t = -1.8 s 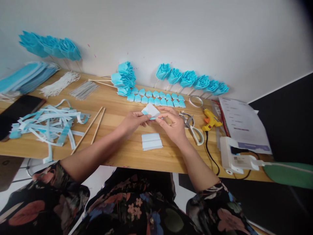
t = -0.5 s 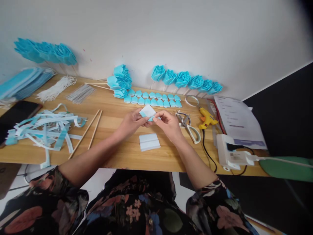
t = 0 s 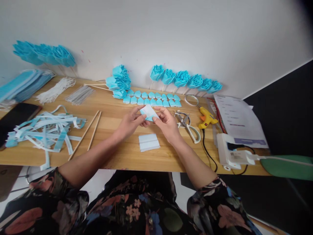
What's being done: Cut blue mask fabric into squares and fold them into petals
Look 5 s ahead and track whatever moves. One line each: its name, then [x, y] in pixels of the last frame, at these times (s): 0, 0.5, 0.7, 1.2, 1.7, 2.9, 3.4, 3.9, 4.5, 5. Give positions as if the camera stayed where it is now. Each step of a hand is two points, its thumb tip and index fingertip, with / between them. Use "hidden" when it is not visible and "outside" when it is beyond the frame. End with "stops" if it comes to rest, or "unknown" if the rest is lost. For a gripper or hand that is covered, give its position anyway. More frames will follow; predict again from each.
blue and white mask fabric piece: [149, 113] [152, 112] [153, 115] [154, 120] [151, 124] [148, 123] [153, 118] [152, 118] [150, 117] [148, 114]
left hand: [149, 116]/[147, 108] [149, 116]/[145, 120] [150, 118]/[145, 120] [152, 120]/[149, 127] [151, 119]/[146, 128] [149, 117]/[146, 121] [149, 116]/[148, 123] [150, 119]/[146, 125] stops
right hand: [152, 118]/[154, 109] [150, 118]/[151, 109] [150, 119]/[150, 110] [151, 118]/[152, 116] [152, 120]/[151, 119] [148, 121]/[150, 125] [153, 117]/[157, 123] [157, 113]/[156, 122] [155, 115]/[153, 118] [150, 121]/[149, 121]

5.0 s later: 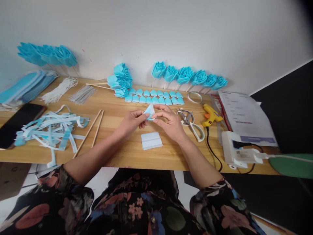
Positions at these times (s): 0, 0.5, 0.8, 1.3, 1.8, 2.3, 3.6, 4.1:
right hand: [153, 120]/[151, 119] [153, 118]/[154, 114] [151, 122]/[152, 115] [152, 119]/[152, 119] [154, 116]/[154, 106] [151, 123]/[150, 116] [153, 118]/[154, 118] [151, 118]/[155, 121]

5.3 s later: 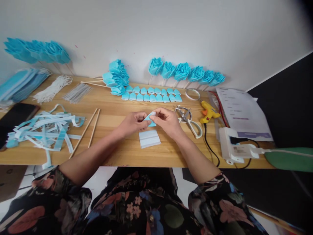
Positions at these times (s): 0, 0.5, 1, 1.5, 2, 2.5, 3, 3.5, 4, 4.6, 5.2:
blue and white mask fabric piece: [151, 119] [149, 119] [150, 118] [148, 115] [149, 116] [147, 116] [147, 114] [147, 115] [148, 116] stops
left hand: [153, 123]/[145, 125] [152, 119]/[146, 122] [152, 117]/[147, 121] [151, 116]/[145, 120] [151, 114]/[146, 119] [152, 118]/[147, 119] [149, 115]/[145, 119] [150, 116]/[145, 119] [151, 117]/[146, 120] stops
right hand: [150, 116]/[151, 117] [154, 116]/[148, 116] [155, 115]/[147, 116] [156, 108]/[152, 115] [150, 115]/[154, 119] [151, 115]/[153, 119] [194, 110]/[190, 112] [188, 109]/[185, 108] [179, 106]/[178, 107] [184, 105]/[181, 107] [186, 101]/[183, 103]

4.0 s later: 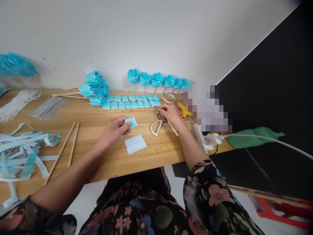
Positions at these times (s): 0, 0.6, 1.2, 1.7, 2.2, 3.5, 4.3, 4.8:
blue and white mask fabric piece: [131, 123] [131, 122] [132, 123] [134, 126] [133, 126] [136, 130] [133, 126] [133, 126]
left hand: [134, 123]/[130, 127] [133, 124]/[130, 127] [135, 124]/[130, 128] [135, 126]/[132, 130] [135, 126]/[132, 130] [137, 130]/[133, 134] [136, 126]/[131, 130] [135, 126]/[131, 131]
right hand: [159, 110]/[159, 111] [163, 108]/[161, 110] [163, 105]/[161, 107] [142, 125]/[137, 124] [140, 126]/[134, 127] [138, 128]/[132, 118] [162, 113]/[160, 113] [162, 111]/[161, 113]

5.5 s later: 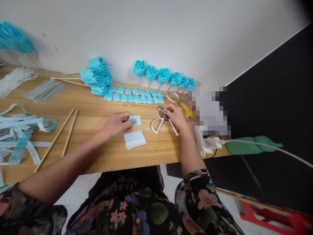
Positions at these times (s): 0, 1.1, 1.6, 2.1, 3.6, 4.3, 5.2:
blue and white mask fabric piece: [135, 120] [138, 119] [136, 120] [135, 119] [136, 116] [135, 116] [135, 113]
left hand: [137, 121]/[133, 125] [137, 119]/[136, 127] [135, 117]/[134, 127] [135, 116]/[133, 124] [135, 117]/[132, 120] [136, 118]/[132, 119] [137, 115]/[134, 117]
right hand: [164, 110]/[163, 111] [145, 115]/[140, 115] [143, 118]/[137, 118] [140, 120]/[135, 120] [138, 118]/[135, 107] [139, 119]/[134, 107] [166, 116]/[164, 118]

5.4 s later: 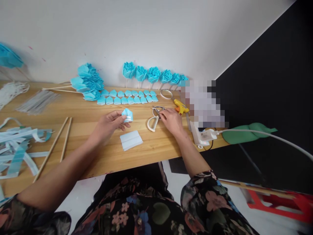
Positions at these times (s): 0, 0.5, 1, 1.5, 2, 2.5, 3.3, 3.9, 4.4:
blue and white mask fabric piece: [127, 115] [128, 117] [126, 117] [128, 119] [128, 119] [127, 118] [127, 117] [126, 122] [127, 123]
right hand: [161, 113]/[159, 116] [166, 111]/[164, 112] [137, 111]/[132, 111] [137, 115]/[131, 115] [136, 115]/[131, 116] [134, 118]/[129, 118] [129, 119]/[126, 110] [130, 121]/[124, 112] [128, 123]/[124, 114]

